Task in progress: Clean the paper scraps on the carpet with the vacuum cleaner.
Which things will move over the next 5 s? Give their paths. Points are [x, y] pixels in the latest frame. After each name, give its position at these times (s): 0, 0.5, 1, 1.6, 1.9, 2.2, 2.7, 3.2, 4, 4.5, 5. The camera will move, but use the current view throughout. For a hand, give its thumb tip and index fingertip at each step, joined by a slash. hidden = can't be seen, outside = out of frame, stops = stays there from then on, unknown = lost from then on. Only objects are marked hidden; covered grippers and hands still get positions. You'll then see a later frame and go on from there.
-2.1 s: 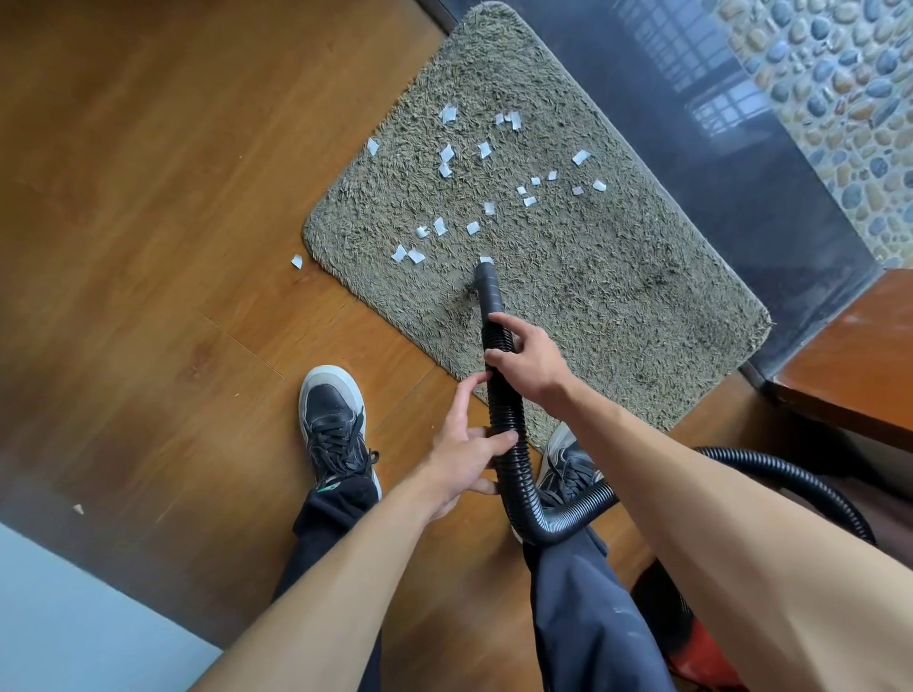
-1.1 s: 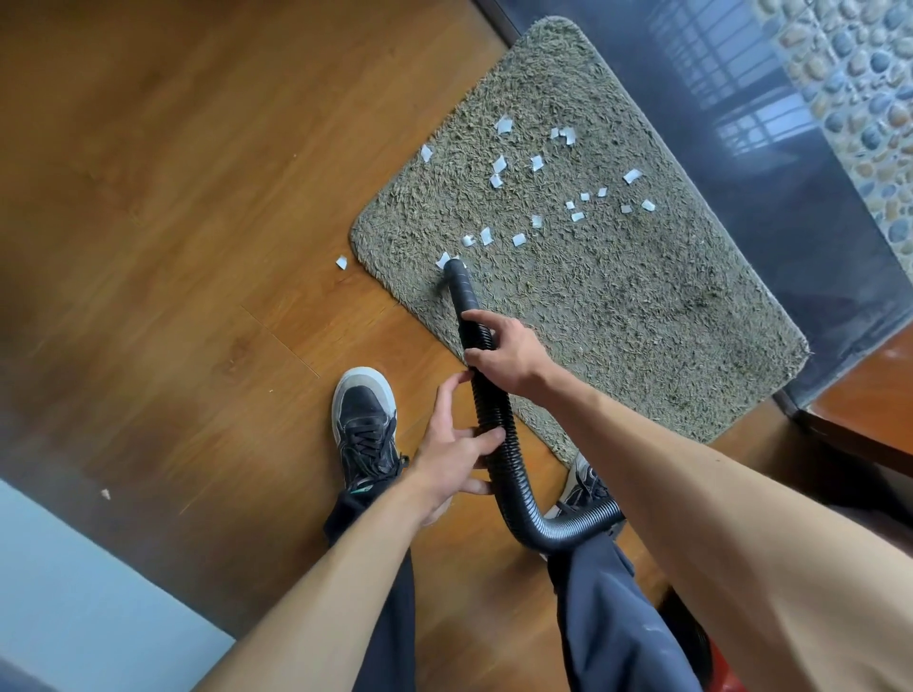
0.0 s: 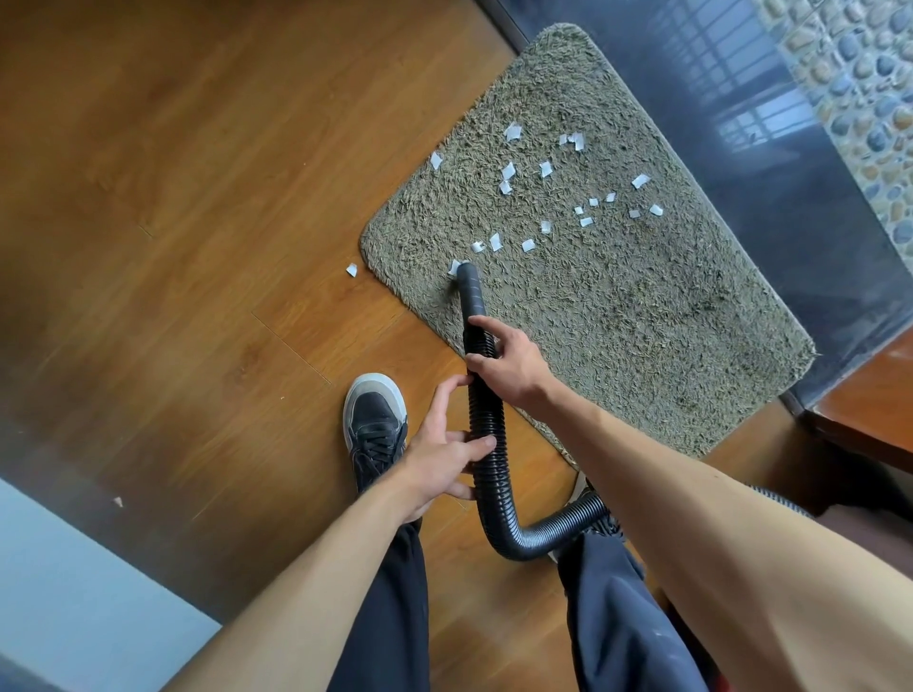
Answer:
black ribbed vacuum hose with nozzle: [488, 437] [472, 437] [481, 447] [467, 443] [456, 437] [476, 432] [490, 417] [506, 419] [458, 442] [475, 427] [503, 427]
left hand: [495, 440]/[479, 378] [479, 440]/[462, 379] [490, 452]/[472, 388] [474, 447]/[451, 385] [462, 441]/[440, 377] [481, 435]/[467, 374] [496, 418]/[487, 359] [513, 418]/[505, 358] [465, 446]/[448, 383] [481, 427]/[468, 367] [512, 424]/[504, 364]
right hand: [471, 356]/[471, 315] [451, 357]/[451, 314] [460, 370]/[462, 329] [443, 364]/[441, 323] [433, 359]/[432, 317] [459, 353]/[459, 311] [477, 336]/[480, 296] [493, 336]/[501, 298] [438, 363]/[439, 322] [462, 345]/[466, 304] [492, 342]/[500, 304]

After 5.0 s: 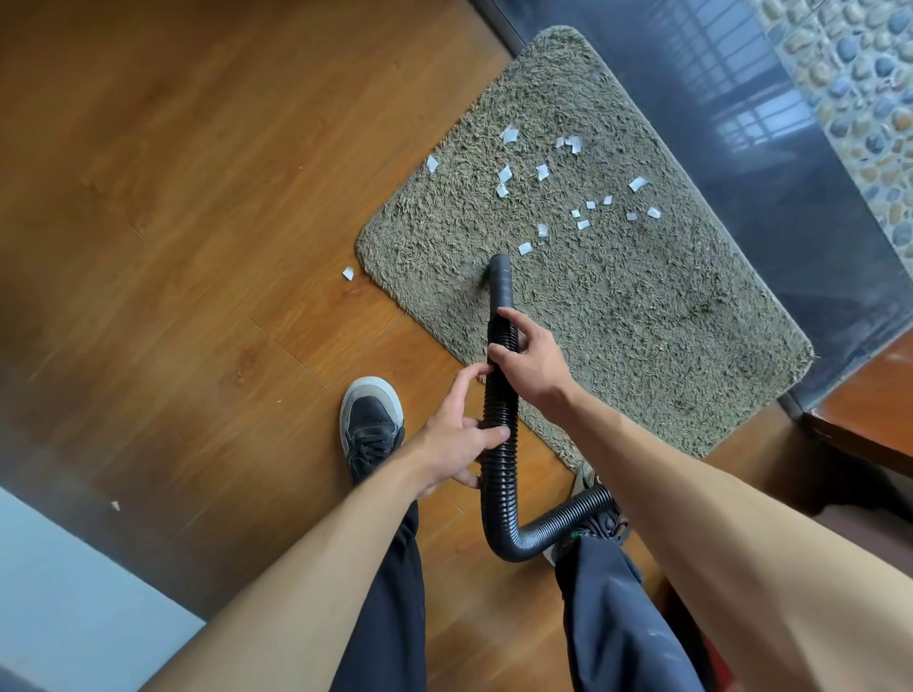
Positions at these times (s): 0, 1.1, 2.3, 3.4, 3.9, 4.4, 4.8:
black ribbed vacuum hose with nozzle: [499, 432] [511, 421] [571, 397] [573, 377] [588, 374] [592, 371] [587, 366]
left hand: [507, 430]/[500, 370] [518, 418]/[513, 360] [583, 390]/[583, 332] [589, 369]/[589, 312] [605, 365]/[609, 309] [611, 361]/[610, 304] [605, 354]/[605, 300]
right hand: [488, 348]/[496, 308] [501, 336]/[507, 299] [576, 311]/[583, 277] [581, 292]/[590, 256] [602, 290]/[611, 255] [602, 284]/[608, 248] [599, 278]/[608, 243]

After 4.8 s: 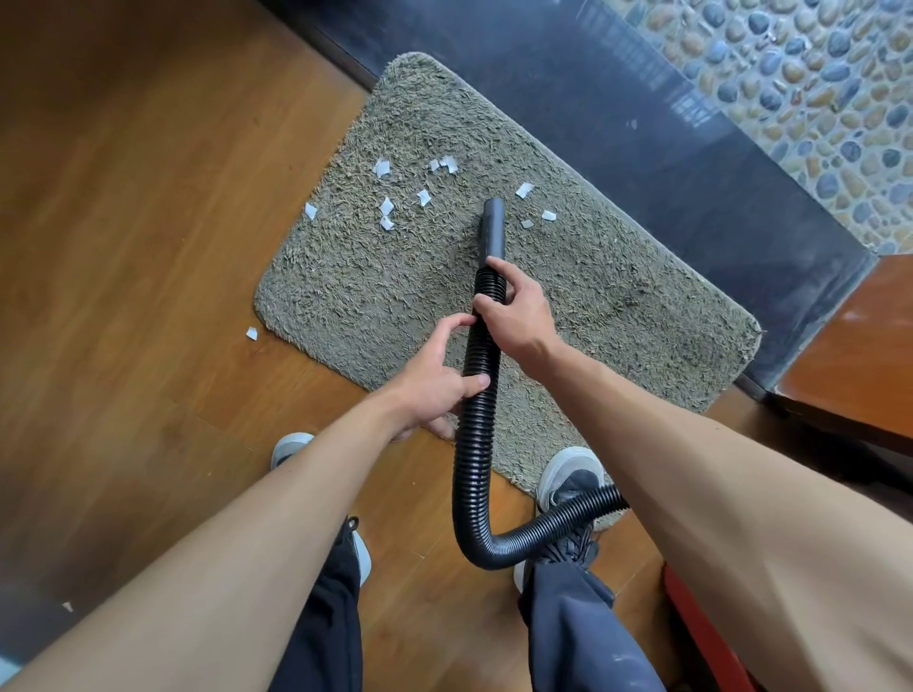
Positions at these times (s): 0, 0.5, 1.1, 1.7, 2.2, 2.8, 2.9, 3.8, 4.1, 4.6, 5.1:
black ribbed vacuum hose with nozzle: [479, 392] [507, 383] [498, 411] [526, 408] [471, 412] [391, 412] [381, 412] [320, 397] [338, 404] [377, 396] [359, 393]
left hand: [486, 379]/[481, 321] [516, 367]/[517, 305] [508, 401]/[511, 340] [537, 397]/[545, 333] [478, 402]/[470, 340] [387, 409]/[372, 348] [376, 409]/[361, 349] [310, 390]/[298, 329] [331, 400]/[322, 337] [369, 386]/[367, 322] [351, 387]/[348, 323]
right hand: [477, 298]/[486, 259] [512, 286]/[523, 248] [503, 319]/[512, 282] [540, 314]/[548, 276] [464, 318]/[472, 277] [371, 320]/[376, 278] [360, 321]/[366, 278] [298, 303]/[306, 260] [319, 310]/[332, 268] [374, 298]/[386, 257] [354, 297]/[365, 255]

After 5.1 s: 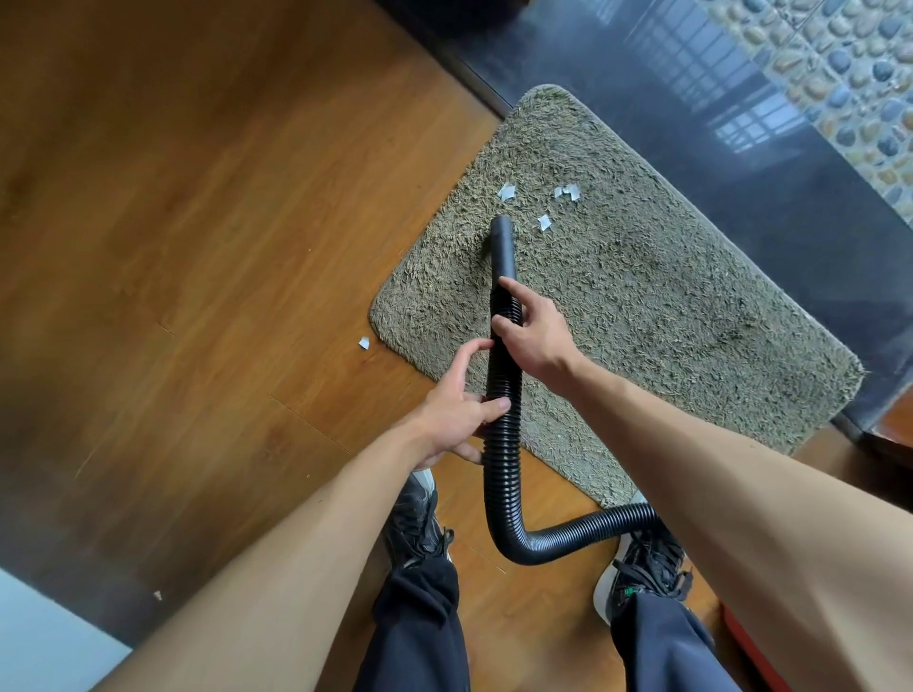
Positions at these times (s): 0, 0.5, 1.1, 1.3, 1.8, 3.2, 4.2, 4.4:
black ribbed vacuum hose with nozzle: [502, 412] [510, 385] [529, 383] [544, 406] [523, 415] [559, 385] [580, 382] [575, 388]
left hand: [505, 408]/[500, 345] [515, 377]/[511, 320] [537, 374]/[533, 316] [555, 398]/[553, 334] [532, 407]/[530, 344] [573, 374]/[568, 313] [597, 369]/[593, 307] [590, 377]/[587, 313]
right hand: [497, 318]/[502, 278] [502, 290]/[509, 253] [529, 289]/[540, 251] [547, 311]/[560, 275] [523, 320]/[533, 282] [558, 289]/[566, 250] [587, 290]/[597, 250] [580, 294]/[589, 254]

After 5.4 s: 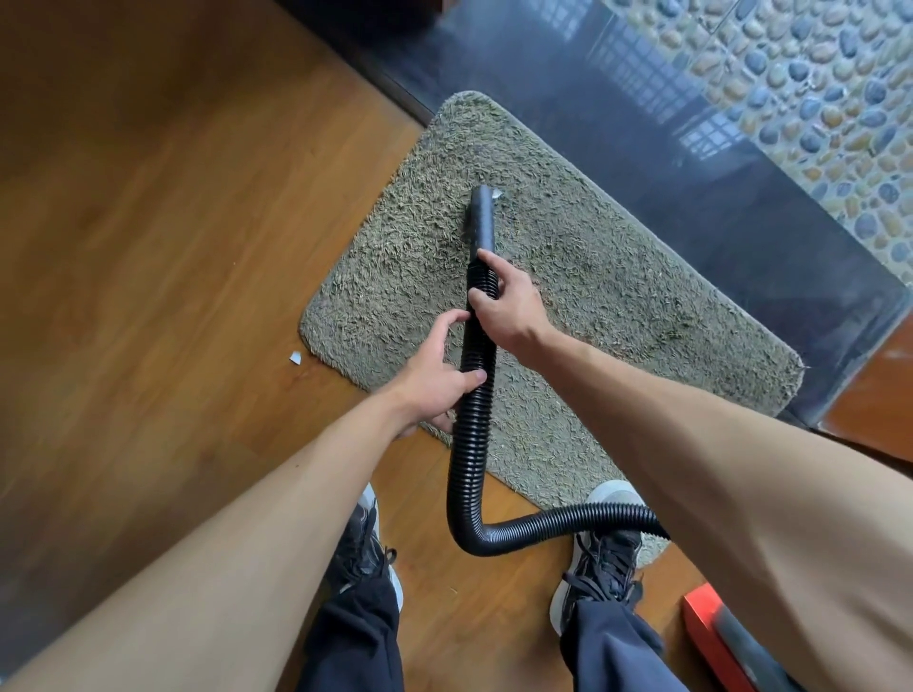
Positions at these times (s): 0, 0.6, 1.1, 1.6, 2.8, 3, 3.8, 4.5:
black ribbed vacuum hose with nozzle: [475, 388] [481, 414] [471, 455] [480, 489] [343, 543] [335, 541] [422, 529] [479, 511]
left hand: [481, 376]/[477, 317] [491, 403]/[490, 339] [480, 451]/[474, 384] [491, 479]/[497, 410] [338, 545]/[307, 482] [330, 542]/[296, 478] [425, 521]/[423, 454] [491, 504]/[482, 437]
right hand: [472, 293]/[480, 251] [485, 318]/[494, 279] [469, 361]/[476, 316] [493, 389]/[508, 352] [311, 456]/[304, 413] [304, 454]/[296, 410] [420, 429]/[432, 385] [473, 409]/[477, 367]

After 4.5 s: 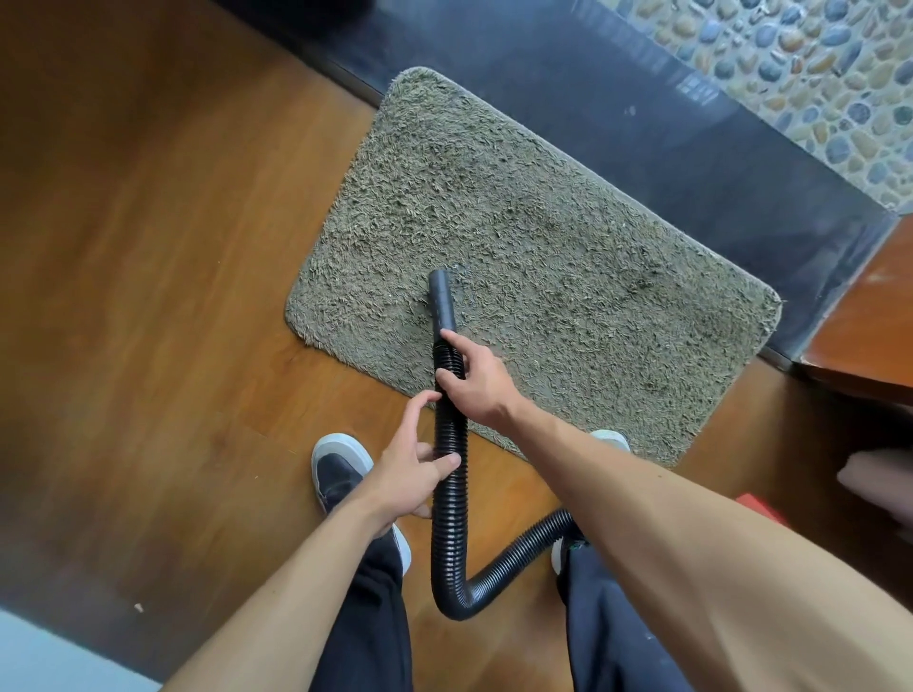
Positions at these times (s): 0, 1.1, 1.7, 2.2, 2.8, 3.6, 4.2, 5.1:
black ribbed vacuum hose with nozzle: [451, 461] [434, 477] [512, 542] [538, 511] [590, 412] [606, 405] [621, 402] [593, 465]
left hand: [457, 452]/[445, 393] [441, 467]/[422, 411] [531, 538]/[550, 469] [563, 504]/[578, 433] [624, 385]/[638, 325] [641, 372]/[650, 312] [663, 366]/[669, 305] [635, 438]/[644, 377]
right hand: [440, 370]/[444, 331] [412, 392]/[405, 351] [534, 452]/[547, 414] [554, 413]/[564, 374] [614, 309]/[619, 271] [635, 298]/[636, 268] [647, 295]/[651, 264] [631, 370]/[643, 341]

